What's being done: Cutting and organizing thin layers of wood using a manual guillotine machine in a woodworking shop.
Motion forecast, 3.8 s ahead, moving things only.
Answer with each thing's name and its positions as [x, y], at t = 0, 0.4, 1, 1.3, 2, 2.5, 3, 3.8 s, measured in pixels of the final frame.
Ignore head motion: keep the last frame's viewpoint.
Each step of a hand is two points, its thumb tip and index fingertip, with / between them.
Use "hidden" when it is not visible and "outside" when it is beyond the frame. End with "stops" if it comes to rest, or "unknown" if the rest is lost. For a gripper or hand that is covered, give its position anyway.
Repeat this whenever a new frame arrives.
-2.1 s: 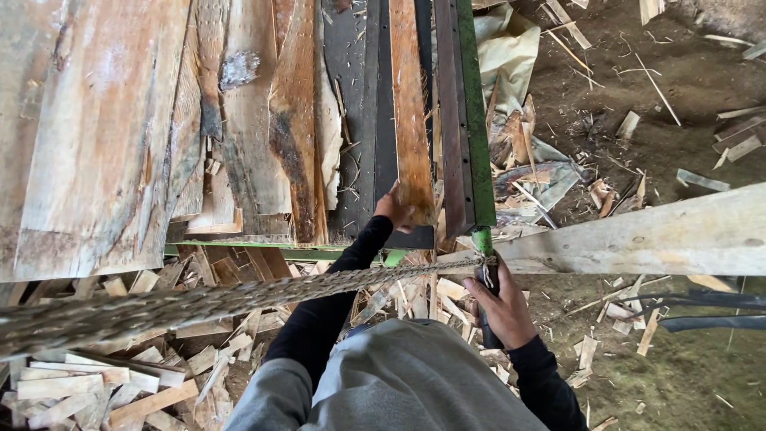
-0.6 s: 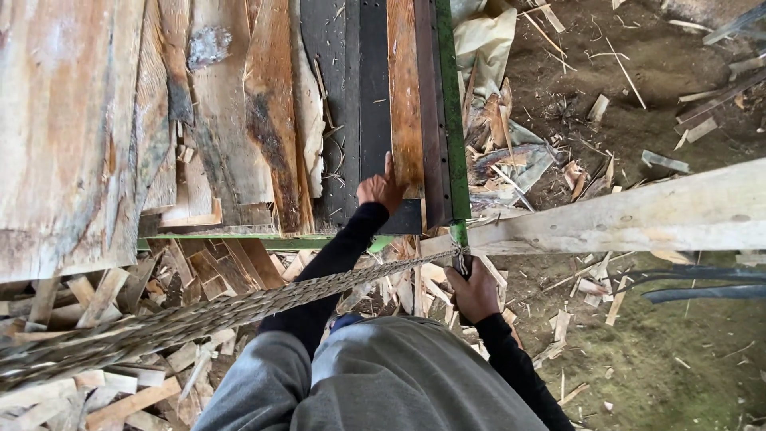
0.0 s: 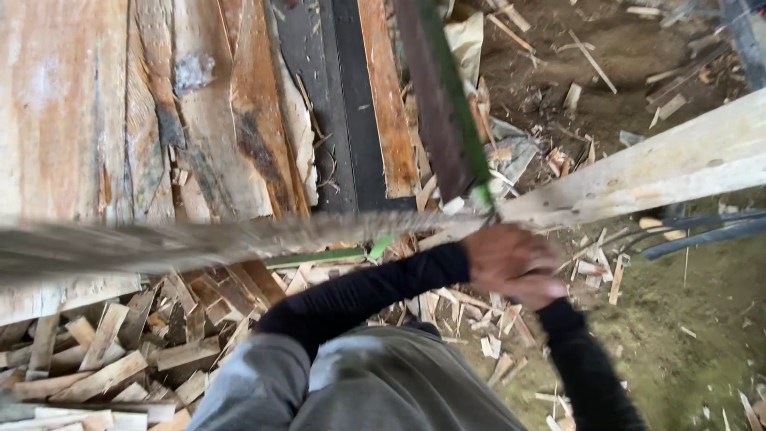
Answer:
green guillotine blade arm with black handle: [452, 126] [410, 125] [427, 126] [424, 118] [412, 126] [396, 140] stops
long orange-brown veneer strip: [387, 96] [387, 96] [377, 83] [375, 77] [297, 112] [264, 120] [201, 228] [135, 242]
left hand: [553, 295]/[573, 262] [476, 300]/[467, 278] [389, 173]/[364, 174] [383, 171]/[371, 175] [304, 237]/[270, 203] [250, 218]/[246, 214] [128, 304]/[136, 295] [70, 285]/[69, 290]
right hand: [466, 266]/[474, 263] [438, 265]/[444, 257] [443, 269]/[458, 268] [441, 270]/[454, 270] [434, 273]/[452, 262] [331, 297]/[334, 282] [230, 206]/[234, 207] [331, 258]/[321, 257]

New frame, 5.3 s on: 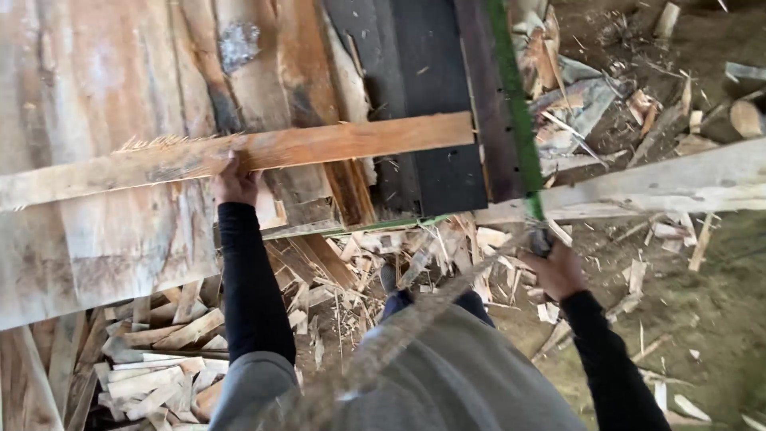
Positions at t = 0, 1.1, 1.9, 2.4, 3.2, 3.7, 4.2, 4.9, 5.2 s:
green guillotine blade arm with black handle: [507, 120] [507, 73] stops
long orange-brown veneer strip: [233, 156] [301, 250] [285, 243] [285, 243] hidden hidden hidden hidden hidden
tapered veneer piece with dark knot: [309, 84] [309, 84] [309, 84] [311, 59] [307, 61] [298, 56] [220, 103] stops
long orange veneer strip with ribbed grain: hidden hidden hidden hidden [330, 121] [330, 121] [313, 71] [352, 62] [398, 56]
left hand: [231, 151]/[232, 145] [312, 275]/[310, 265] [285, 301]/[278, 303] [353, 190]/[318, 176] [348, 159]/[320, 153] [321, 153]/[316, 161] [253, 204]/[265, 197] [382, 170]/[377, 172] [421, 177]/[417, 170]
right hand: [520, 251]/[534, 254] [499, 302]/[507, 285] [369, 332]/[352, 304] [446, 301]/[446, 288] [462, 261]/[466, 244] [450, 261]/[452, 243] [361, 223]/[372, 178] [406, 231]/[403, 228] [431, 252]/[425, 242]

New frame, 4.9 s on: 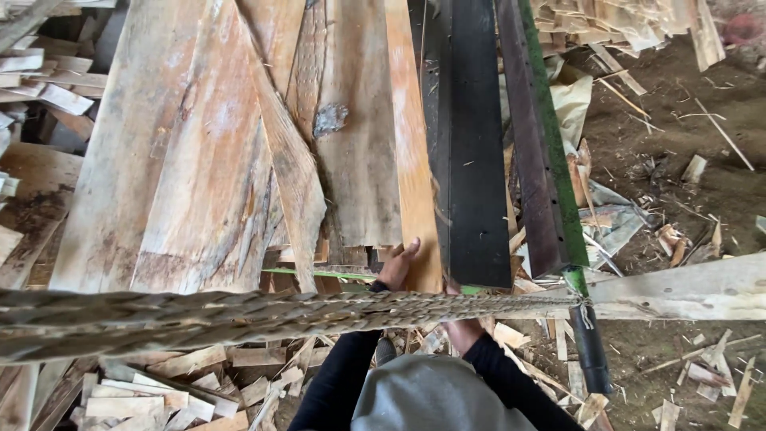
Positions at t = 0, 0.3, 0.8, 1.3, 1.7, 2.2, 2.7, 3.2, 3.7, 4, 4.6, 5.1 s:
green guillotine blade arm with black handle: [547, 174] [547, 174] [547, 174] [547, 174] [547, 174] [551, 179] [571, 165] [560, 159] [549, 169] [543, 175] [544, 185] [541, 184]
long orange veneer strip with ribbed grain: [410, 150] [449, 151] [451, 181] [422, 195] [411, 189] [462, 168] [482, 175] [487, 164] [494, 155] [494, 159] [494, 165] [495, 155]
left hand: [416, 241]/[409, 242] [452, 251]/[448, 245] [403, 289]/[424, 273] [394, 326]/[395, 314] [391, 327]/[395, 321] [435, 295]/[440, 283] [468, 283]/[469, 282] [477, 276]/[459, 251] [487, 231]/[470, 209] [491, 234]/[468, 202] [491, 221]/[468, 192] [576, 350]/[590, 319]
right hand: [430, 301]/[427, 297] [453, 323]/[448, 313] [468, 314]/[469, 315] [437, 171]/[434, 173] [457, 196]/[455, 200] [588, 302]/[557, 299] [565, 311]/[564, 303] [564, 309]/[568, 303] [548, 312]/[554, 307] [543, 313]/[552, 303] [542, 316]/[550, 315] [534, 331]/[544, 312]

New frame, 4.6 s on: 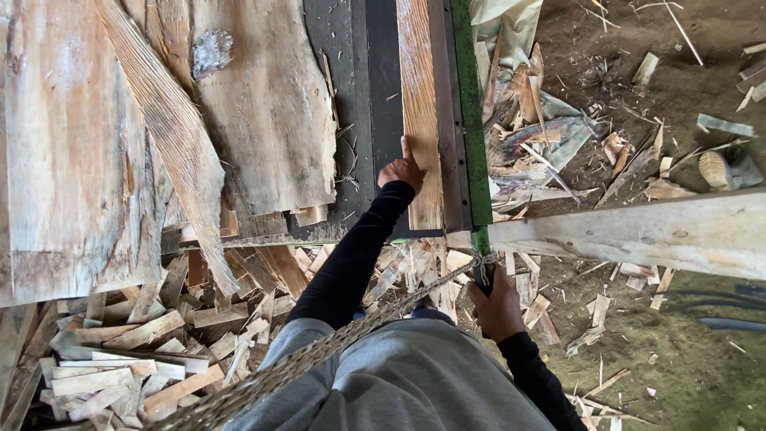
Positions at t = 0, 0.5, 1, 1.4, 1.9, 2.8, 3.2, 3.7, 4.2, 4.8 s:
green guillotine blade arm with black handle: [468, 138] [464, 138] [460, 128] [473, 127] [474, 135] [454, 151] stops
long orange veneer strip with ribbed grain: [419, 108] [417, 95] [417, 95] [417, 95] [416, 96] [316, 181] [292, 206] [292, 193] [267, 183] [303, 159]
left hand: [427, 171]/[400, 137] [493, 331]/[509, 297] [505, 334]/[495, 303] [445, 273]/[452, 257] [428, 195]/[400, 172] [244, 345]/[274, 334] [243, 373]/[252, 357] [236, 358]/[250, 339] [241, 333]/[259, 313] [323, 271]/[331, 252]
right hand: [469, 284]/[480, 279] [466, 293]/[478, 272] [490, 310]/[502, 282] [475, 294]/[481, 273] [473, 309]/[478, 298] [379, 257]/[371, 248] [330, 149]/[331, 147] [339, 144]/[337, 142] [316, 239]/[317, 233] [419, 308]/[417, 299]

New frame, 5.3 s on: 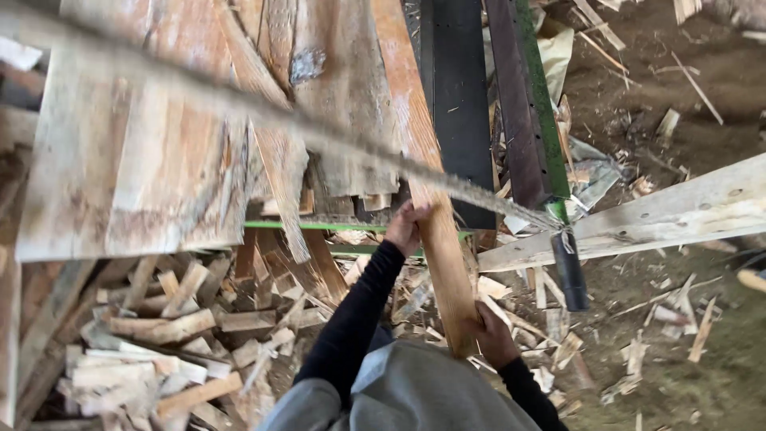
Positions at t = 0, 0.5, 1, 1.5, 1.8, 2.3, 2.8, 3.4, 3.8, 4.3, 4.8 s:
green guillotine blade arm with black handle: [533, 126] [533, 126] [533, 126] [533, 126] [533, 126] [533, 126] [533, 126] [554, 105] [533, 106] [524, 113] [520, 117]
tapered veneer piece with dark knot: [273, 126] [273, 126] [273, 126] [273, 126] [270, 95] [330, 127] [444, 124] [466, 120] [470, 108] [471, 106] [468, 116]
long orange veneer strip with ribbed grain: [421, 162] [335, 279] [404, 333] [320, 272] [320, 272] hidden hidden hidden hidden hidden hidden
left hand: [425, 208]/[417, 212] [457, 330]/[456, 315] [461, 355]/[465, 348] [313, 276]/[318, 272] [300, 225]/[297, 221] [358, 271]/[363, 258] [429, 186]/[433, 179] [465, 168]/[450, 135] [472, 149]/[461, 116] [474, 148]/[461, 112] [462, 152]/[459, 115]
right hand: [464, 321]/[466, 309] [576, 358]/[573, 348] [583, 387]/[582, 379] [414, 326]/[405, 293] [426, 321]/[420, 306] [369, 255]/[358, 242] [457, 239]/[452, 226] [549, 246]/[560, 227] [532, 248]/[550, 225] [523, 249]/[538, 229] [524, 250]/[542, 229]

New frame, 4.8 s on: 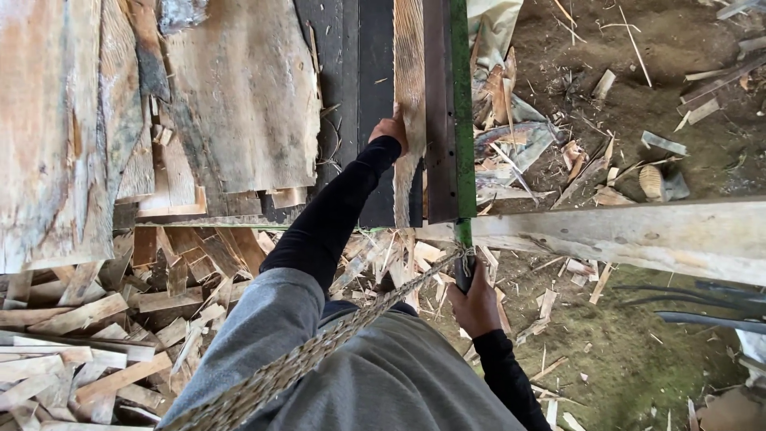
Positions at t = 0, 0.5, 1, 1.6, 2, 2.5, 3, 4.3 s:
green guillotine blade arm with black handle: [452, 138] [448, 129] [456, 127] [442, 142] [459, 121] [452, 139] [453, 152] [440, 168]
tapered veneer piece with dark knot: [409, 96] [404, 91] [410, 90] [417, 94] [395, 80] [265, 169] [295, 167] [358, 169]
left hand: [397, 147]/[395, 101] [398, 153]/[393, 112] [403, 147]/[393, 109] [398, 155]/[389, 123] [370, 161]/[368, 139] [205, 266]/[220, 249] [273, 229]/[268, 219] [280, 141]/[283, 139]
right hand: [450, 286]/[472, 258] [453, 285]/[472, 259] [453, 285]/[475, 260] [430, 296]/[452, 276] [452, 287]/[469, 279] [452, 293]/[464, 273] [452, 293]/[467, 274] [437, 284]/[457, 271]

